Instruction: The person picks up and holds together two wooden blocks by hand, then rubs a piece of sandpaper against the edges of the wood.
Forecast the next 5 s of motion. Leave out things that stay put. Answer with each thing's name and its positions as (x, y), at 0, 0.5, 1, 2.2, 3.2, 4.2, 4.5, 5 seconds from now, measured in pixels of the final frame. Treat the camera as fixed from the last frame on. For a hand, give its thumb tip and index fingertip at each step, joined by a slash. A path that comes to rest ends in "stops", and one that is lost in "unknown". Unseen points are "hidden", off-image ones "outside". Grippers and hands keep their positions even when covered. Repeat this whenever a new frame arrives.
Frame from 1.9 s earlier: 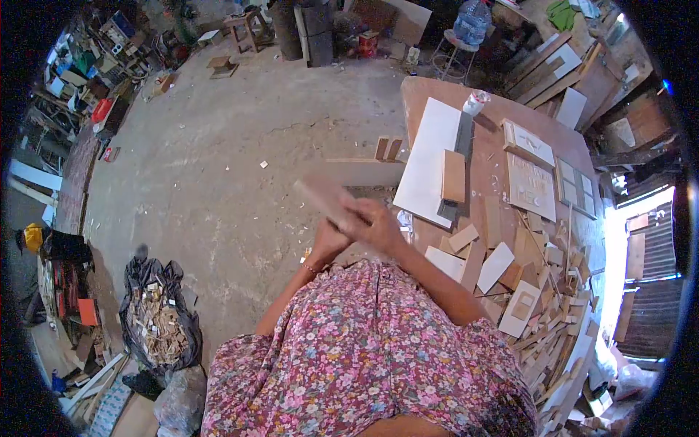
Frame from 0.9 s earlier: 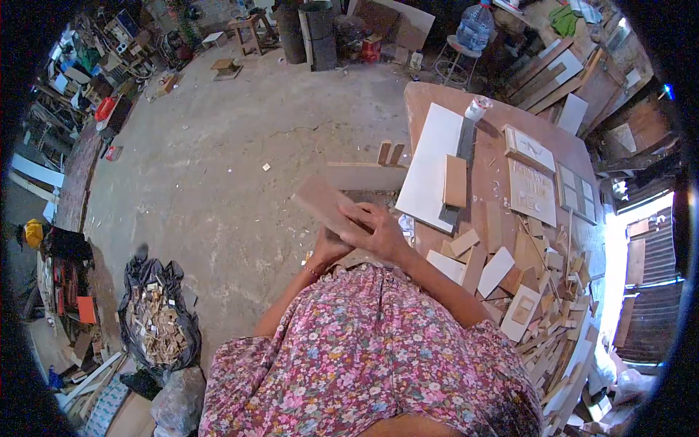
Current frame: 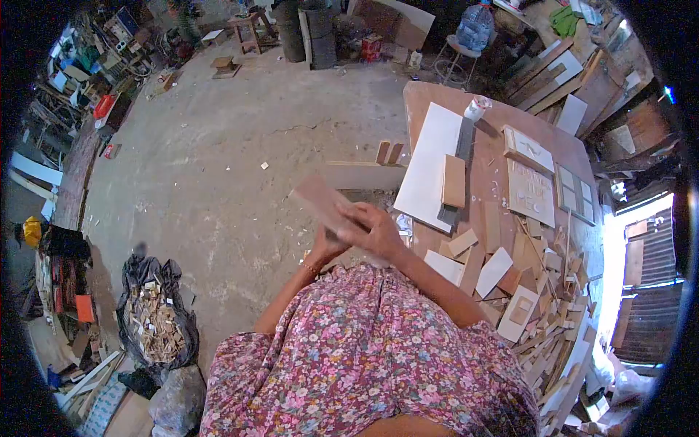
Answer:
flat sanding block with sandpaper: (333, 211) (332, 210) (334, 207) (351, 182) (346, 190) (343, 193) (355, 178) (351, 187)
right hand: (345, 229)/(347, 203) (344, 230)/(346, 205) (346, 229)/(349, 203) (355, 203)/(359, 184) (350, 212)/(355, 188) (349, 215)/(354, 190) (358, 204)/(363, 184) (361, 210)/(365, 189)

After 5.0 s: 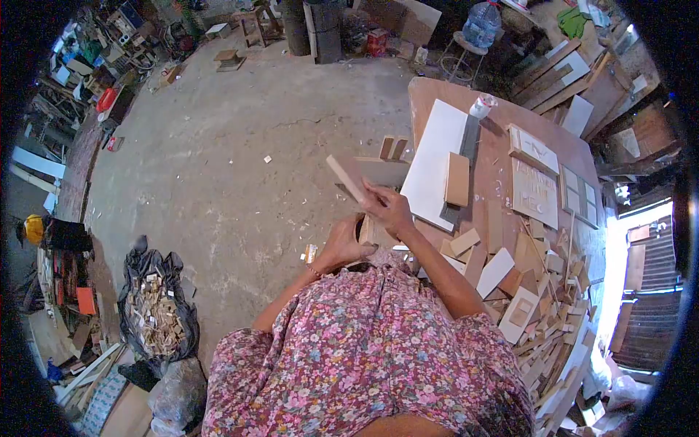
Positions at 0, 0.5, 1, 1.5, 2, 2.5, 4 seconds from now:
flat sanding block with sandpaper: (353, 184) (350, 187) (343, 196) (336, 204) (329, 209) (326, 211) (335, 207)
right hand: (362, 208)/(367, 186) (354, 210)/(358, 188) (350, 218)/(354, 192) (346, 225)/(349, 197) (342, 229)/(343, 201) (339, 237)/(337, 207) (349, 234)/(349, 206)

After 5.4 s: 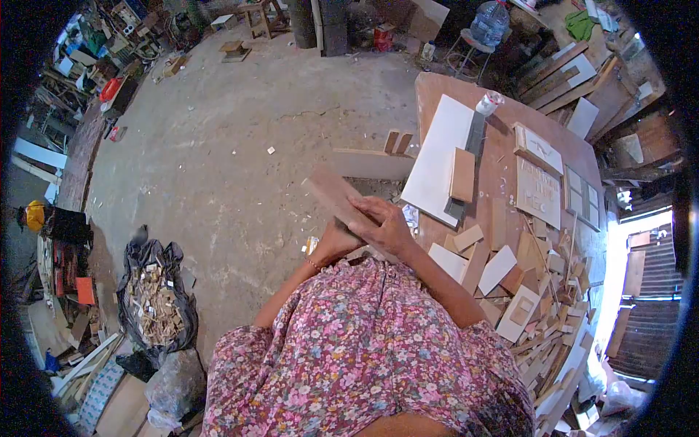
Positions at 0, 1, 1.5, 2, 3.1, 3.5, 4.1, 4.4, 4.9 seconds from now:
flat sanding block with sandpaper: (342, 202) (348, 193) (352, 186) (353, 182) (351, 187) (350, 191) (345, 204) (343, 211) (346, 201)
right hand: (353, 225)/(357, 199) (356, 216)/(360, 192) (359, 209)/(364, 186) (359, 209)/(364, 183) (362, 210)/(370, 188) (361, 216)/(367, 190) (356, 230)/(360, 203) stops

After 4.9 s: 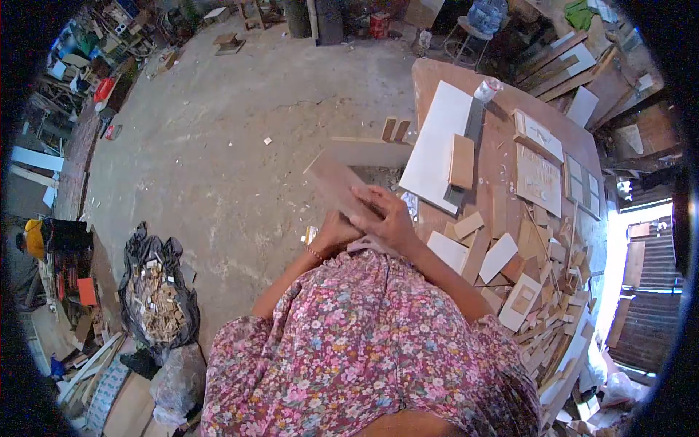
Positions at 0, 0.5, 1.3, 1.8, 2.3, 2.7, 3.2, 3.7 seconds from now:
flat sanding block with sandpaper: (343, 189) (359, 171) (355, 179) (365, 161) (368, 163) (372, 170) (417, 163) (482, 177)
pair of small wooden blocks: hidden (372, 222) (375, 219) (377, 218) (375, 217) (378, 222) (409, 214) (441, 188)
left hand: (374, 224)/(368, 203) (378, 233)/(372, 202) (379, 230)/(376, 204) (379, 230)/(375, 203) (379, 230)/(373, 206) (381, 235)/(375, 209) (408, 232)/(413, 193) (441, 206)/(444, 170)
right hand: (356, 216)/(361, 187) (363, 201)/(371, 175) (366, 204)/(370, 180) (370, 191)/(377, 168) (372, 192)/(380, 171) (378, 196)/(385, 176) (415, 187)/(428, 169) (468, 183)/(490, 184)

